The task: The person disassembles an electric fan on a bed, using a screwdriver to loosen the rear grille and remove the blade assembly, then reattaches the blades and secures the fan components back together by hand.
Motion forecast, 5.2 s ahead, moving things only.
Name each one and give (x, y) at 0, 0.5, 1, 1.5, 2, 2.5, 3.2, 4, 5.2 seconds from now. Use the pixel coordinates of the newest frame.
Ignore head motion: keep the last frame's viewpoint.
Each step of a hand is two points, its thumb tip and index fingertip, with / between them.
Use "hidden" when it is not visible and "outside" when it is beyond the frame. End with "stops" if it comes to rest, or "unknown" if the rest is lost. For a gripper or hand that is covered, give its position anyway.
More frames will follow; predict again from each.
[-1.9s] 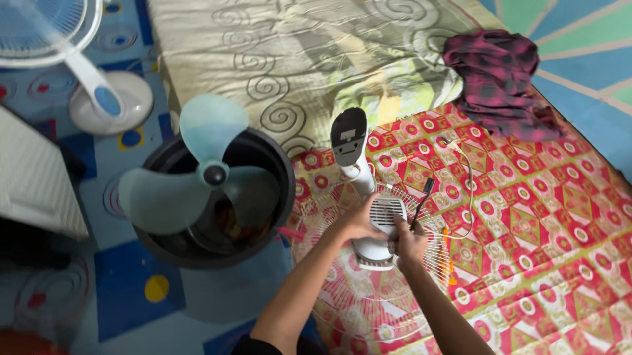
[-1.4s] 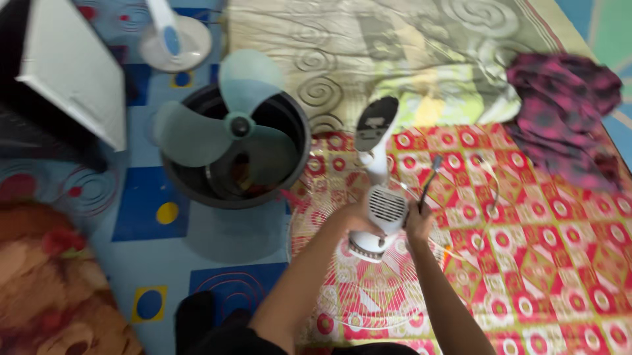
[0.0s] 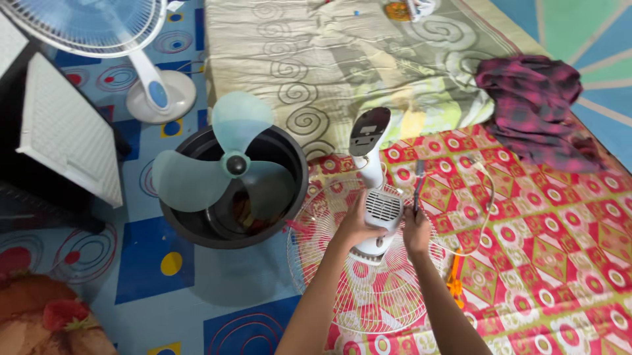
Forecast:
black toothbrush: (418, 189) (402, 214) (392, 217) (406, 221) (394, 213) (392, 214) (401, 236) (402, 263) (384, 259)
left hand: (394, 232)/(373, 181) (393, 231)/(372, 179) (394, 236)/(375, 186) (394, 232)/(374, 188) (395, 233)/(377, 192) (397, 234)/(375, 192) (391, 234)/(370, 184) (385, 232)/(365, 183) (379, 208)/(377, 189)
right hand: (410, 199)/(405, 201) (409, 231)/(411, 228) (409, 237)/(411, 236) (410, 241)/(414, 242) (407, 235)/(405, 235) (406, 235)/(408, 239) (408, 262)/(410, 241) (410, 283)/(409, 263) (386, 265)/(390, 248)

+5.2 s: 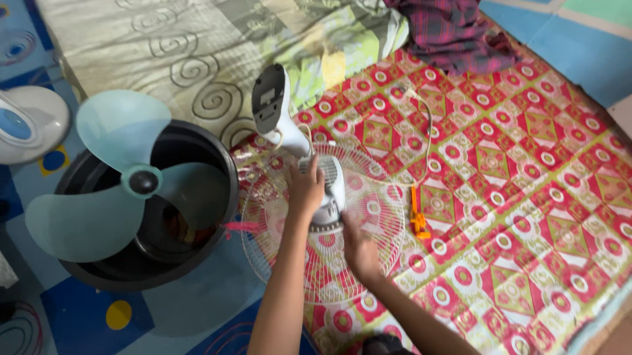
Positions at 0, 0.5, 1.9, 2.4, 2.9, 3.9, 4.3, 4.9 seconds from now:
black toothbrush: (345, 219) (348, 199) (372, 197) (370, 217) (355, 217) (374, 220) (376, 221) (351, 229)
left hand: (325, 170)/(316, 150) (321, 171)/(315, 152) (346, 184)/(316, 156) (347, 184)/(316, 155) (350, 182)/(315, 154) (344, 200)/(316, 156) (325, 217)/(293, 175) (307, 234)/(307, 203)
right hand: (349, 224)/(347, 206) (349, 221)/(353, 203) (382, 217)/(381, 196) (374, 226)/(371, 205) (370, 237)/(366, 214) (381, 243)/(381, 224) (393, 240)/(389, 231) (364, 233)/(371, 232)

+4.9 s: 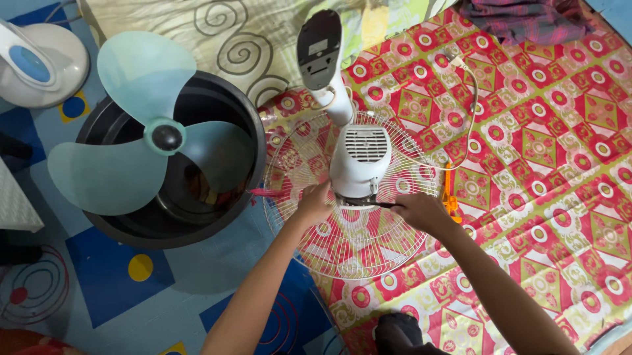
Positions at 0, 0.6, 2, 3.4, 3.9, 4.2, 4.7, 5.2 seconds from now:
white electric fan body with wire grille: (359, 163) (355, 158) (357, 189) (368, 191) (363, 194) (358, 193) stops
black toothbrush: (377, 204) (416, 182) (384, 152) (383, 159) (384, 157) (399, 162) (364, 160) (359, 132)
left hand: (331, 206)/(334, 173) (332, 140)/(338, 132) (353, 101)/(324, 95) (380, 104)/(333, 92) (371, 106)/(334, 99) (356, 106)/(328, 100) (340, 104)/(314, 105) (337, 96)/(312, 106)
right hand: (391, 209)/(397, 209) (426, 201)/(430, 208) (373, 180)/(377, 164) (399, 168)/(407, 165) (404, 165)/(415, 163) (415, 170)/(419, 173) (379, 166)/(377, 159) (373, 145)/(372, 161)

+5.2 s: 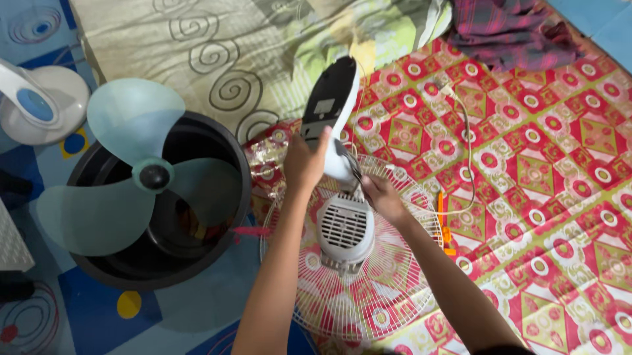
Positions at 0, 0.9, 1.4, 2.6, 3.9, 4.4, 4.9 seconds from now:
white electric fan body with wire grille: (346, 225) (353, 219) (371, 223) (383, 223) (353, 189) (350, 189) (355, 193)
black toothbrush: (351, 164) (356, 171) (454, 164) (438, 206) (376, 233) (366, 225) (330, 231)
left hand: (325, 131)/(304, 140) (331, 128)/(322, 126) (397, 141)/(400, 126) (374, 264)/(384, 199) (350, 209)/(342, 151) (344, 208)/(337, 152) (348, 213)/(345, 155)
right hand: (364, 177)/(364, 192) (368, 174)/(373, 177) (463, 172)/(460, 187) (439, 219)/(442, 198) (381, 260)/(382, 239) (362, 247)/(363, 227) (341, 257)/(336, 238)

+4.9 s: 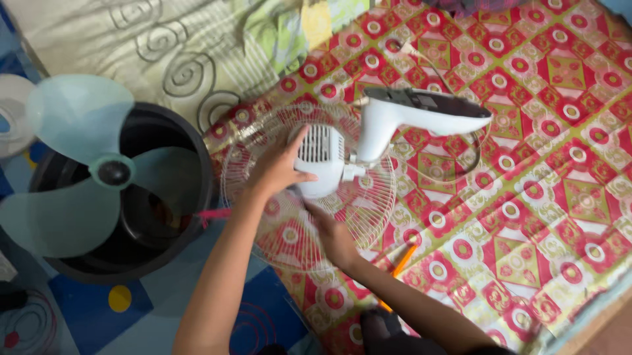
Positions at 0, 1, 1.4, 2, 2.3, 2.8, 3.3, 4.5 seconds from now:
black toothbrush: (303, 200) (345, 169) (344, 173) (344, 172) (344, 163) (349, 155) (351, 154) (329, 149)
left hand: (316, 181)/(305, 124) (312, 179)/(301, 123) (310, 179)/(298, 124) (311, 177)/(297, 123) (314, 178)/(297, 124) (318, 178)/(300, 125) (321, 176)/(303, 123) (312, 173)/(298, 140)
right hand: (316, 224)/(310, 207) (345, 206)/(346, 183) (346, 195)/(344, 177) (347, 194)/(346, 176) (348, 188)/(348, 170) (359, 188)/(355, 168) (359, 183)/(357, 164) (362, 178)/(349, 155)

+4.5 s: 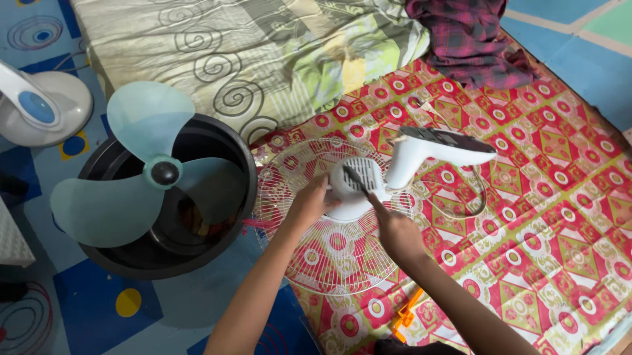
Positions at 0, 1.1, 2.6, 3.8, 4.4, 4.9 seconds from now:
white electric fan body with wire grille: (355, 187) (357, 184) (362, 152) (348, 167) (335, 172) (331, 176)
black toothbrush: (358, 182) (376, 217) (465, 210) (456, 158) (431, 193) (405, 193)
left hand: (340, 202)/(330, 171) (333, 188)/(328, 183) (280, 203)/(266, 186) (265, 137)/(257, 153) (242, 187)/(236, 185) (247, 199)/(235, 174)
right hand: (386, 213)/(376, 190) (391, 238)/(390, 223) (439, 206)/(442, 214) (444, 162)/(443, 176) (415, 191)/(417, 199) (400, 202)/(407, 189)

